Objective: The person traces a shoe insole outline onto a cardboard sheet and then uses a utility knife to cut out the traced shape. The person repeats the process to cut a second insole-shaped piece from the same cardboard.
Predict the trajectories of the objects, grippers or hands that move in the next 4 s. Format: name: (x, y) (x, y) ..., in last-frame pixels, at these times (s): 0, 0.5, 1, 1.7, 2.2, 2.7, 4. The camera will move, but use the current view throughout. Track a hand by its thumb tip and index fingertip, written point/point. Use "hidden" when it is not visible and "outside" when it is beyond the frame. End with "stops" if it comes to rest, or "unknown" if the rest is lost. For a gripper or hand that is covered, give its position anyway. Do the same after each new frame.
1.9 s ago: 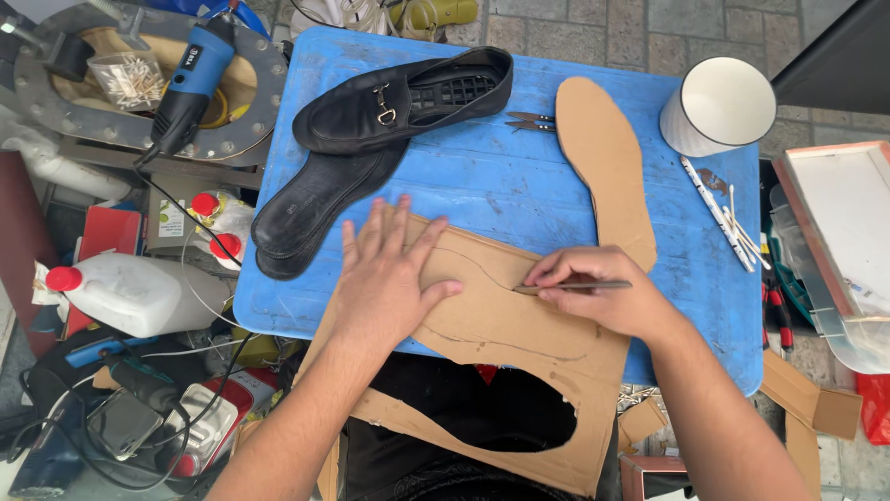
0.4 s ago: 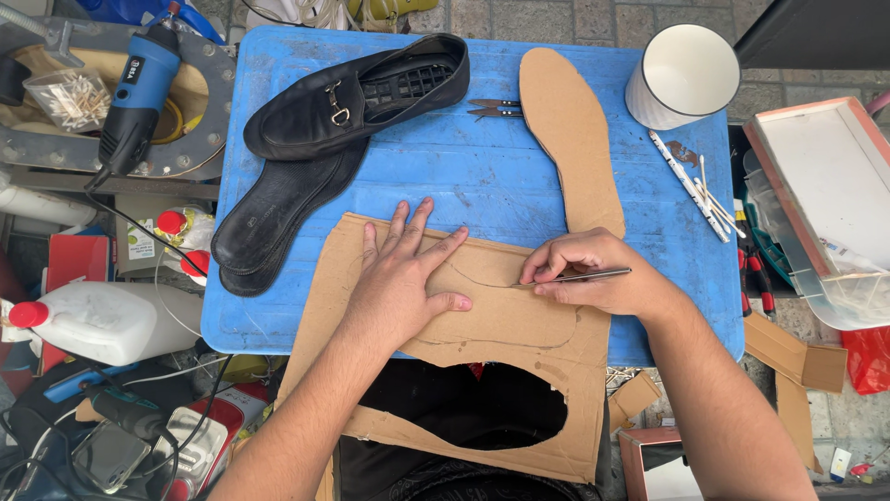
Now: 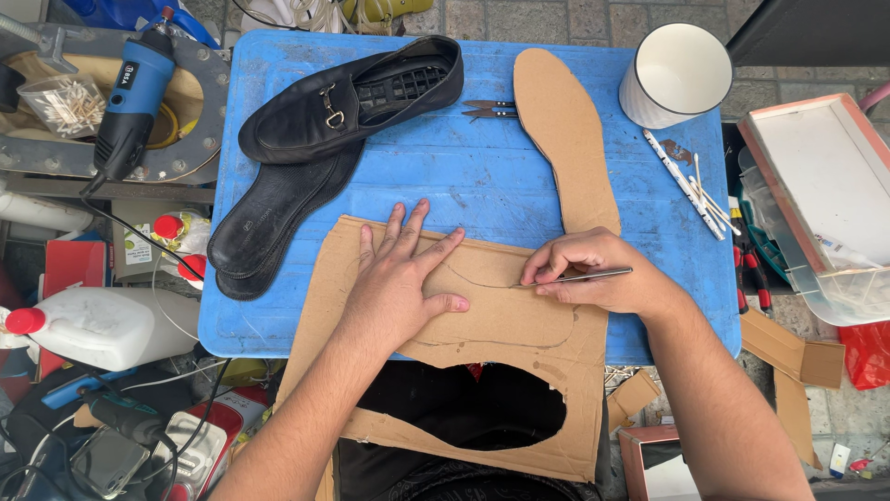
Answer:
cardboard sheet with insole-shaped hole: (449, 345) (449, 345) (449, 342) (450, 343) (449, 344) (447, 344) (421, 355)
slim metal utility knife: (576, 278) (598, 280) (594, 278) (610, 282) (614, 287) (616, 291) (571, 268)
left hand: (471, 314)/(464, 235) (471, 314)/(465, 234) (471, 311)/(465, 233) (472, 310)/(466, 235) (472, 313)/(465, 236) (472, 312)/(464, 234) (425, 307)/(385, 236)
right hand: (552, 295)/(566, 288) (565, 295)/(578, 290) (560, 292)/(574, 288) (574, 294)/(595, 291) (578, 295)/(591, 295) (581, 295)/(594, 297) (542, 275)/(545, 270)

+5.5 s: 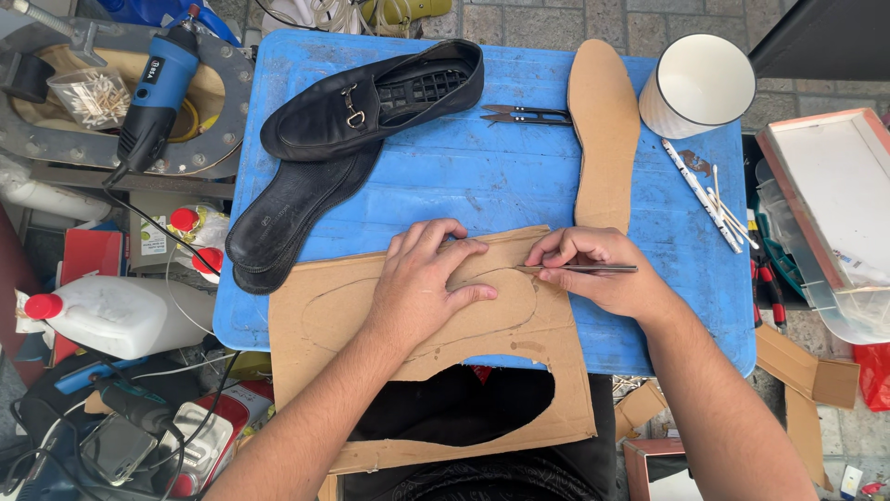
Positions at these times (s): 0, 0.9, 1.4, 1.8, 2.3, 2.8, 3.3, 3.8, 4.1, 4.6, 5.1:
cardboard sheet with insole-shaped hole: (427, 351) (426, 351) (427, 351) (426, 351) (435, 359) (433, 358) (429, 362) (442, 351) (479, 334) (508, 338) (508, 343)
slim metal utility knife: (578, 269) (587, 284) (582, 310) (573, 329) (555, 270) (550, 280) (551, 304) (539, 235) (522, 208) (532, 205) (531, 202)
left hand: (495, 300)/(481, 248) (496, 300)/(481, 248) (498, 299)/(481, 248) (497, 300)/(481, 250) (474, 287)/(436, 213) (470, 280)/(434, 224) (472, 279)/(436, 223) (482, 271)/(493, 203) (480, 254)/(475, 190) (483, 248)/(460, 183) (483, 252)/(458, 185)
right hand: (546, 275)/(552, 275) (552, 285)/(563, 286) (551, 296)/(563, 302) (548, 308)/(560, 316) (525, 268)/(532, 267) (522, 270)/(531, 273) (525, 285)/(532, 288) (506, 240)/(513, 242) (497, 214)/(501, 213) (500, 214)/(511, 215) (499, 214)/(510, 209)

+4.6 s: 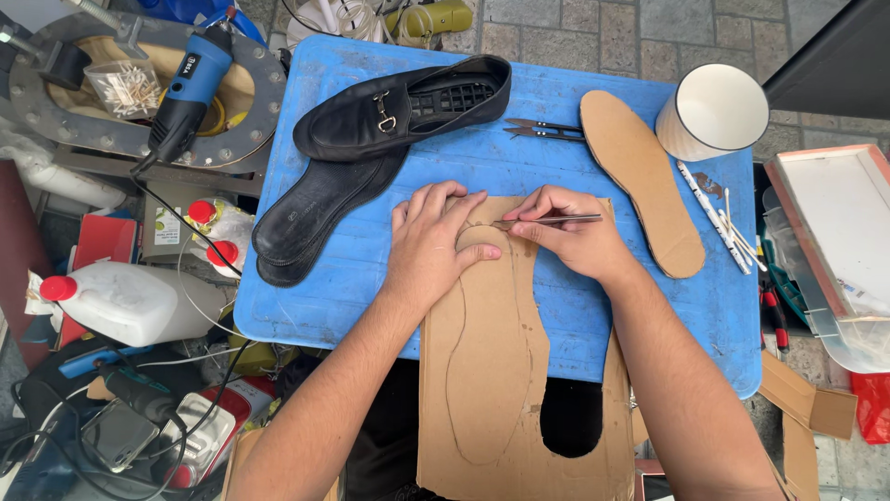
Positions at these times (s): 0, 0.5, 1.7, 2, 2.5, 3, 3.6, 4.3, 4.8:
slim metal utility knife: (549, 220) (549, 217) (560, 249) (568, 259) (558, 261) (549, 286) (543, 306) (548, 294) (558, 296)
right hand: (517, 227)/(528, 228) (517, 227)/(527, 223) (533, 247)/(541, 247) (538, 254)/(548, 252) (529, 251)/(539, 253) (525, 267)/(539, 275) (523, 283)/(537, 296) (525, 271)/(541, 284) (533, 273)/(544, 287)

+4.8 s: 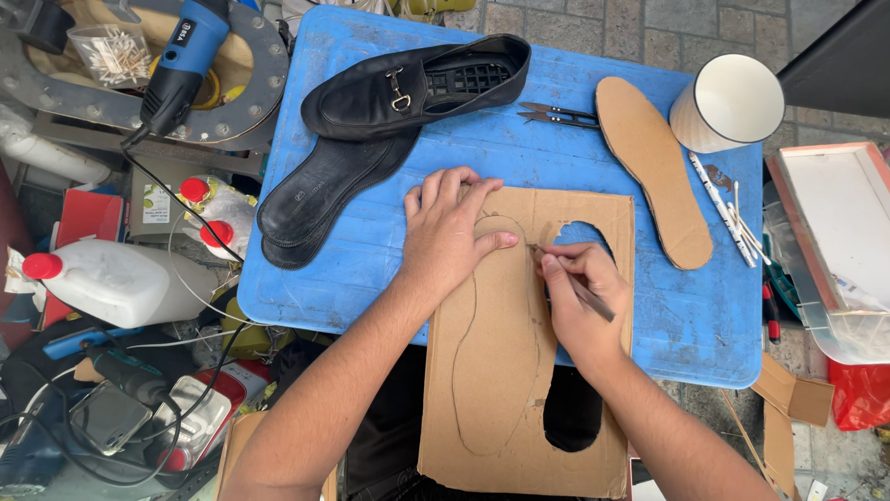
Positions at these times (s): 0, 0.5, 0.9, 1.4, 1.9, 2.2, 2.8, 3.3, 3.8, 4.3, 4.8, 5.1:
cardboard sheet with insole-shaped hole: (530, 341) (540, 303) (538, 304) (537, 305) (536, 305) (540, 304) (541, 304) (540, 304) (544, 298) (507, 283) stops
slim metal utility knife: (572, 283) (570, 226) (546, 248) (546, 267) (559, 288) (574, 302) (592, 319) (600, 322) (614, 338) (577, 284) (574, 288) (577, 296)
left hand: (517, 245)/(497, 185) (485, 229)/(449, 189) (482, 228)/(458, 186) (480, 229)/(457, 186) (480, 227)/(457, 187) (483, 227)/(460, 186) (486, 230)/(461, 189) (484, 230)/(462, 188) (480, 227)/(459, 186) (471, 278)/(460, 238) (507, 301)/(473, 240) (506, 299)/(474, 240)
right hand: (548, 259)/(558, 273) (538, 221)/(541, 212) (516, 241)/(517, 237) (515, 253)/(527, 257) (529, 273)/(540, 278) (543, 287)/(557, 296) (560, 308)/(573, 317) (569, 314)/(572, 316) (581, 325)/(589, 328) (544, 287)/(551, 287) (539, 290)/(545, 288) (545, 295)/(551, 294)

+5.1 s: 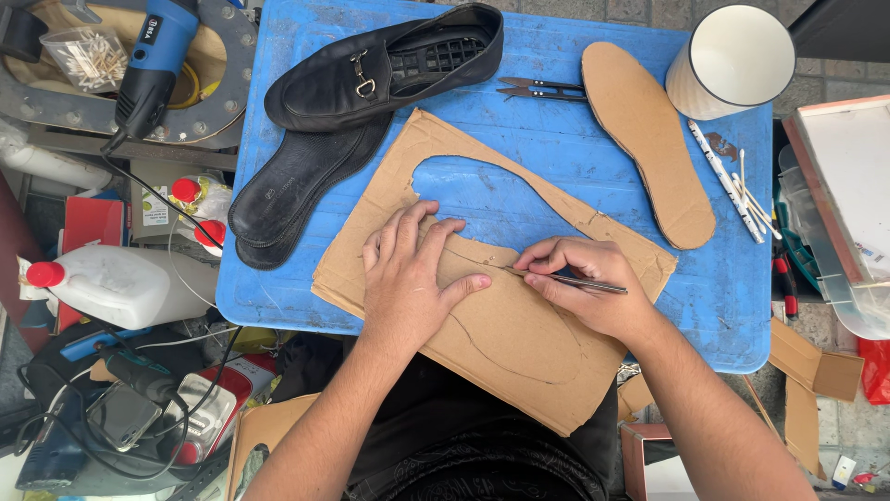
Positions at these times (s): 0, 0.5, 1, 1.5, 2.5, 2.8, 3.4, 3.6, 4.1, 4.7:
cardboard sheet with insole-shaped hole: (494, 269) (494, 270) (492, 272) (494, 272) (482, 270) (483, 269) (487, 276) (480, 284) (475, 274) (479, 263)
slim metal utility knife: (566, 280) (570, 279) (573, 283) (575, 289) (568, 280) (583, 299) (588, 303) (587, 300) (592, 263) (592, 249)
left hand: (492, 286)/(456, 225) (491, 287)/(456, 226) (490, 288)/(462, 230) (488, 286)/(468, 244) (483, 278)/(447, 237) (485, 277)/(447, 239) (498, 342)/(485, 241) (462, 401)/(493, 272) (506, 390)/(507, 260) (521, 377)/(502, 257)
right hand: (532, 279)/(538, 279) (536, 281)/(545, 282) (537, 287)/(546, 286) (540, 288)/(548, 290) (535, 281)/(544, 280) (547, 293)/(560, 294) (552, 298)/(558, 296) (548, 302)/(552, 298) (554, 270)/(559, 267) (554, 257)/(580, 259)

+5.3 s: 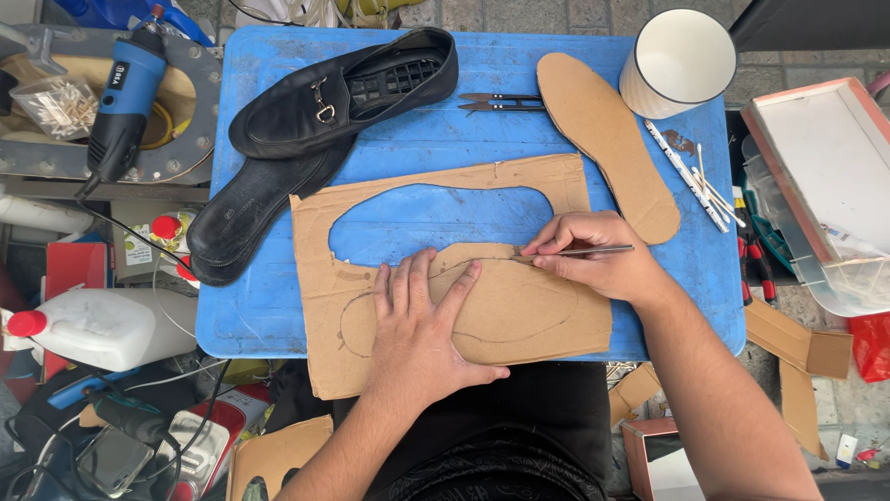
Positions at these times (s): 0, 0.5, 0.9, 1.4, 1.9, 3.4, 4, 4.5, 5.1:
cardboard sheet with insole-shaped hole: (452, 273) (451, 274) (452, 273) (450, 270) (448, 269) (447, 270) (443, 279) (435, 291) (440, 310)
slim metal utility knife: (574, 252) (572, 263) (601, 270) (619, 274) (619, 263) (633, 292) (625, 287) (607, 316) (610, 282)
left hand: (506, 380)/(474, 265) (508, 382)/(477, 266) (510, 379)/(478, 266) (510, 378)/(478, 265) (510, 377)/(478, 265) (511, 373)/(476, 263) (530, 368)/(472, 269) (538, 367)/(458, 273) (538, 289)/(542, 255)
right hand: (542, 263)/(553, 264) (536, 268)/(549, 269) (564, 273)/(583, 275) (580, 277)/(594, 278) (581, 274)/(592, 270) (595, 286)/(613, 290) (592, 274)/(610, 282) (578, 287)/(591, 298) (579, 267)/(590, 272)

